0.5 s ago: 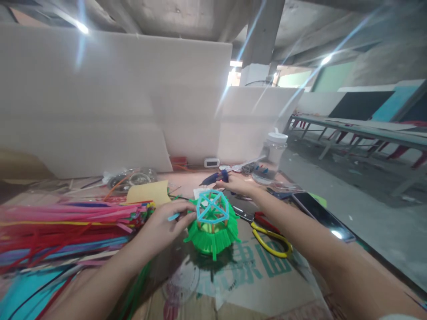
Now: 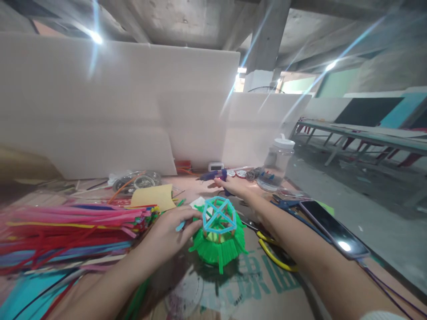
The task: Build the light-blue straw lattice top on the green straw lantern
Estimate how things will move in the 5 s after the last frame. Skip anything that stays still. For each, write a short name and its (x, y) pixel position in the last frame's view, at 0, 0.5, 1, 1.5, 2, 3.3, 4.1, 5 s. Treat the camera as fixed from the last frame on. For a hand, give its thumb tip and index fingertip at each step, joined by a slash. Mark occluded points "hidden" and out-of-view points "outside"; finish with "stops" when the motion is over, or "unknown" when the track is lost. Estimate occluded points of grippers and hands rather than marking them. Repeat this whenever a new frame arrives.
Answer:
short light-blue straw piece: (180, 226) (179, 224) (179, 225) (163, 217) (184, 203) (222, 199) (216, 200) (216, 208)
left hand: (202, 220)/(203, 225) (200, 220)/(203, 225) (201, 220)/(203, 225) (181, 214)/(181, 210) (178, 202)/(186, 200) (204, 207)/(215, 194) (197, 196)/(200, 195) (201, 203)/(200, 211)

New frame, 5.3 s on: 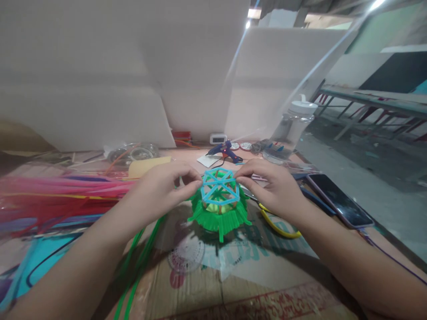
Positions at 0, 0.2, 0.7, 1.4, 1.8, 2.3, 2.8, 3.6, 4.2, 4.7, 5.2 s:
short light-blue straw piece: (220, 181) (220, 181) (222, 182) (226, 183) (228, 184) (228, 184) (228, 185) (219, 183) (213, 186) stops
left hand: (201, 182)/(199, 189) (201, 182)/(198, 190) (203, 182)/(199, 188) (209, 181)/(217, 174) (223, 201)/(236, 184) (224, 206)/(236, 185) (226, 206)/(234, 186) (198, 175)/(199, 182) (204, 180)/(197, 196) (205, 185)/(198, 198) (204, 187)/(201, 198)
right hand: (238, 178)/(236, 183) (239, 178)/(238, 182) (248, 175)/(242, 176) (241, 183)/(234, 184) (235, 189)/(230, 193) (233, 191)/(231, 196) (233, 191)/(230, 196) (238, 173)/(231, 177) (217, 181)/(209, 187) stops

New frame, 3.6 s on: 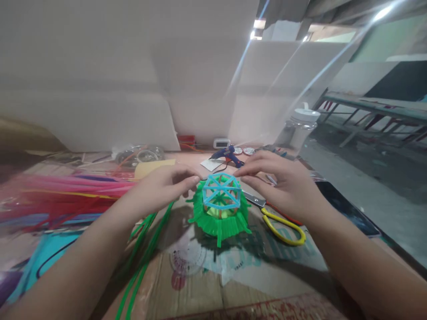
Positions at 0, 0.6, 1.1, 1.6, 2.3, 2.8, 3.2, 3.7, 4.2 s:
left hand: (202, 178)/(202, 185) (207, 183)/(200, 199) (207, 188)/(201, 201) (207, 190)/(203, 201) (195, 168)/(180, 180) (199, 173)/(191, 181) (200, 177)/(199, 175) (206, 175)/(204, 179) (225, 172)/(225, 168)
right hand: (240, 177)/(234, 181) (219, 184)/(212, 190) (217, 187)/(210, 190) (220, 186)/(209, 190) (284, 153)/(282, 153) (260, 179)/(258, 173) (265, 175)/(262, 168) (269, 167)/(259, 171) (249, 181)/(240, 185)

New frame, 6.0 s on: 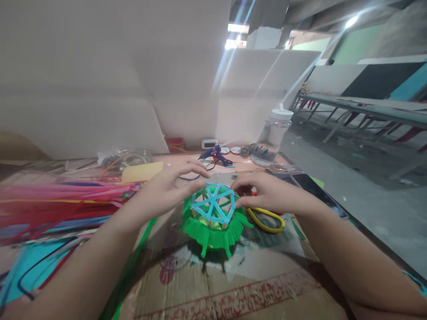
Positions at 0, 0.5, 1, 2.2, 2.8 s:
left hand: (206, 184)/(209, 179) (212, 191)/(223, 180) (217, 194)/(222, 192) (215, 191)/(217, 182) (212, 189)/(219, 187)
right hand: (233, 206)/(232, 201) (232, 201)/(233, 202) (236, 190)/(235, 194) (232, 186)/(225, 189) (235, 180)/(231, 185)

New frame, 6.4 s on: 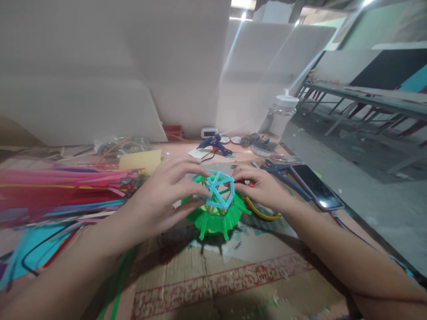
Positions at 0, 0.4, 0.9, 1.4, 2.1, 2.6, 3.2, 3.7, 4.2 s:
green straw lantern with light-blue lattice top: (215, 204) (214, 200) (210, 184) stops
short light-blue straw piece: (215, 187) (214, 186) (210, 167) stops
left hand: (199, 195)/(208, 198) (194, 201)/(197, 168) (191, 180)/(193, 168) (185, 177)/(207, 166) (189, 178)/(210, 166) (170, 161)/(170, 164) (169, 228)/(168, 221) (165, 183)/(165, 185) (186, 194)/(184, 195)
right hand: (229, 185)/(228, 189) (229, 184)/(229, 190) (228, 171)/(225, 174) (227, 175)/(223, 178) (226, 175)/(224, 178) (252, 149)/(251, 162) (255, 151)/(255, 149) (265, 148)/(261, 147) (235, 159)/(234, 158)

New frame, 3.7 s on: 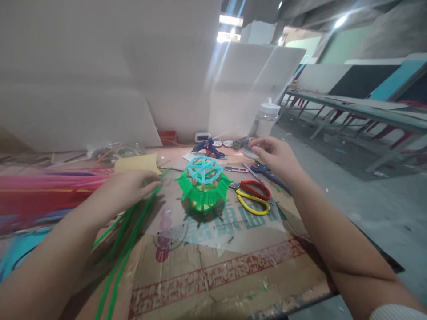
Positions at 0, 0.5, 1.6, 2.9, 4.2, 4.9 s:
long light-blue straw: hidden hidden hidden (110, 205) (212, 84) (223, 11)
left hand: (161, 184)/(161, 186) (181, 194)/(179, 196) (93, 205)/(101, 206) (111, 207)/(123, 196) (122, 199)/(126, 198) (170, 160)/(174, 153)
right hand: (251, 148)/(248, 148) (227, 160)/(226, 160) (240, 157)/(241, 158) (129, 203)/(129, 201) (283, 130)/(288, 128) (279, 116)/(286, 120)

